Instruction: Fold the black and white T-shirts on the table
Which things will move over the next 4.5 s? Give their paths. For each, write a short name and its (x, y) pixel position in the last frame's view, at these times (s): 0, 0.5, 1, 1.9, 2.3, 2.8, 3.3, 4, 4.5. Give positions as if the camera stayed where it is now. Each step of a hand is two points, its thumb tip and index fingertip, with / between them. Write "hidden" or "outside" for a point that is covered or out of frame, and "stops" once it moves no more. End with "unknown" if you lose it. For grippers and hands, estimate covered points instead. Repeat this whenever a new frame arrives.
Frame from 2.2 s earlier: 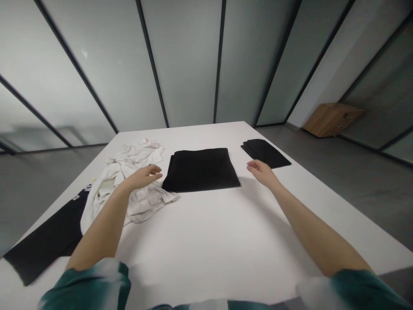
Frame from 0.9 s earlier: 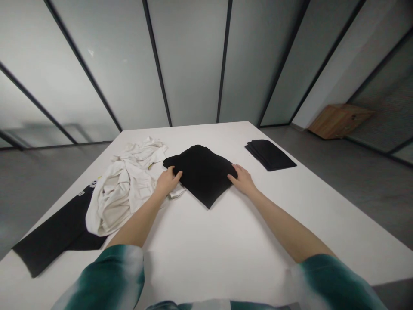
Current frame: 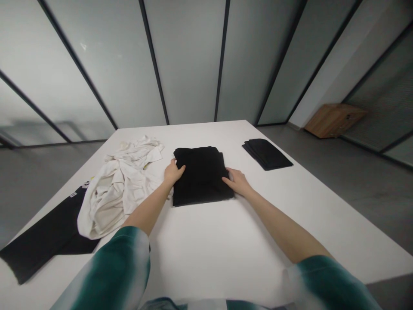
folded black T-shirt: (201, 176) (200, 175) (200, 173) (204, 171) (201, 171) (201, 173) (200, 172) (201, 173) (207, 169)
left hand: (184, 166)/(175, 159) (189, 187)/(183, 179) (189, 194)/(192, 192) (173, 164)/(176, 162) (178, 160)/(176, 155) (186, 177)/(180, 166) (185, 177)/(180, 167) (183, 173)/(180, 165) (175, 167)/(169, 159)
right hand: (223, 178)/(223, 169) (219, 183)/(220, 170) (212, 202)/(208, 190) (231, 164)/(230, 165) (218, 160)/(220, 156) (216, 172)/(218, 163) (218, 171)/(218, 162) (216, 172)/(217, 169) (226, 161)/(227, 158)

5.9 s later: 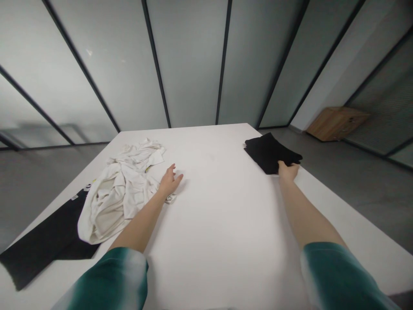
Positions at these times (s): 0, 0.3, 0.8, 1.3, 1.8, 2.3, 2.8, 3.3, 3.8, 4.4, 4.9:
white T-shirt: (139, 187) (139, 187) (139, 187) (139, 187) (139, 187) (139, 187) (141, 194) (163, 179) (216, 181) (204, 172) (204, 170)
left hand: (181, 175)/(175, 164) (182, 176)/(178, 167) (182, 180)/(182, 176) (183, 180)/(182, 176) (182, 180)/(182, 176) (175, 176)/(173, 173) (131, 166)/(131, 164) (196, 166)/(196, 165) (210, 182)/(205, 180) (190, 176)/(194, 171) (196, 173)/(195, 175)
right hand: (278, 162)/(289, 161) (280, 163)/(290, 157) (227, 176)/(224, 174) (227, 176)/(225, 175) (227, 176)/(224, 175) (227, 175)/(224, 175) (227, 176)/(224, 175) (226, 176)/(224, 175) (238, 169)/(235, 165) (232, 170)/(234, 170) (234, 171)/(230, 164)

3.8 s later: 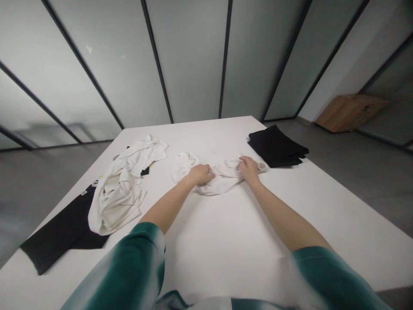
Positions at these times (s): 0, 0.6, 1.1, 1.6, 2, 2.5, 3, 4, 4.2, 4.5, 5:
white T-shirt: (218, 175) (205, 166) (206, 165) (197, 166) (203, 164) (200, 167) (210, 168) (231, 191) (224, 186) (218, 184) (209, 172)
left hand: (213, 177)/(207, 175) (192, 171)/(196, 166) (198, 168)/(198, 170) (183, 159)/(183, 160) (210, 175)/(210, 169) (194, 159)/(194, 169) (196, 156)/(191, 165) (204, 165)/(206, 167) (190, 155)/(188, 153) (182, 158)/(180, 157) (175, 147)/(172, 140)
right hand: (241, 163)/(238, 159) (235, 164)/(237, 164) (237, 166)/(233, 159) (217, 184)/(214, 172) (225, 164)/(222, 172) (221, 185)/(216, 171) (237, 158)/(235, 162) (254, 156)/(251, 155) (246, 152)/(245, 150) (238, 152)/(239, 157) (231, 138)/(231, 133)

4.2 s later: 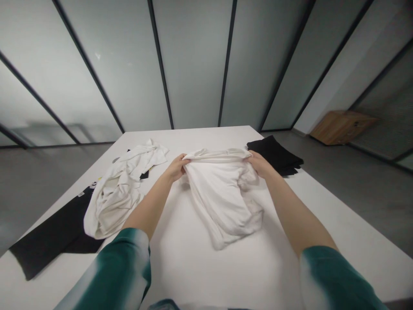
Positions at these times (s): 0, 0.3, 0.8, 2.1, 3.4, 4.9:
white T-shirt: (223, 192) (217, 190) (209, 178) (201, 162) (205, 166) (201, 176)
left hand: (191, 161)/(189, 159) (183, 163)/(180, 162) (176, 152)/(173, 145) (196, 168)/(196, 170) (191, 166)/(188, 173) (195, 180)/(193, 171)
right hand: (244, 160)/(243, 158) (237, 160)/(238, 164) (230, 146)/(231, 141) (211, 185)/(212, 180) (231, 164)/(229, 163) (218, 183)/(217, 172)

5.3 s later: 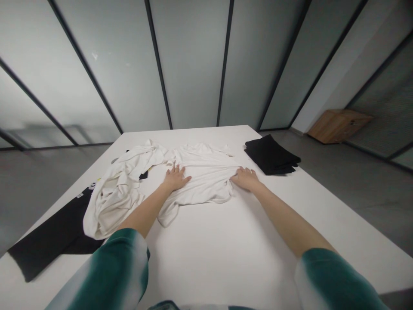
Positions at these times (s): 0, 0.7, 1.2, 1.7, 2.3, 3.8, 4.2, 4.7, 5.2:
white T-shirt: (201, 178) (203, 187) (204, 190) (206, 191) (207, 190) (202, 188) stops
left hand: (190, 177)/(184, 169) (192, 172)/(185, 171) (194, 181)/(187, 169) (193, 179)/(186, 170) (195, 176)/(188, 167) (177, 166)/(178, 160) (153, 166)/(154, 166) (150, 165)/(150, 166) (162, 150)/(162, 151)
right hand: (231, 177)/(235, 172) (223, 182)/(225, 184) (217, 180)/(221, 171) (240, 167)/(245, 165) (247, 161)/(248, 154) (223, 171)/(223, 164) (221, 177)/(219, 174) stops

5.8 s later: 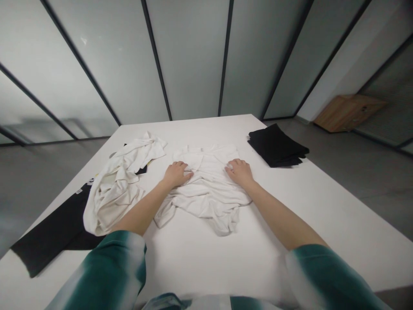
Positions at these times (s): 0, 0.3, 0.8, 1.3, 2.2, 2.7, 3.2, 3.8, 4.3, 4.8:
white T-shirt: (204, 184) (204, 183) (202, 182) (202, 184) (202, 183) (203, 180) (202, 179) (206, 163) (205, 159) (203, 157)
left hand: (191, 173)/(187, 167) (183, 166)/(181, 159) (174, 167)/(171, 163) (171, 152)/(169, 152) (179, 145)/(177, 142) (190, 162)/(182, 155) (191, 170)/(185, 165) (196, 161)/(187, 153) (191, 185)/(183, 176) (178, 177)/(179, 172)
right hand: (227, 168)/(228, 164) (222, 170)/(226, 161) (220, 165)/(225, 157) (220, 172)/(226, 162) (223, 166)/(223, 159) (219, 157)/(223, 151) (216, 168)/(221, 161) (218, 161)/(223, 152) (228, 174)/(231, 173) (236, 171)/(233, 171)

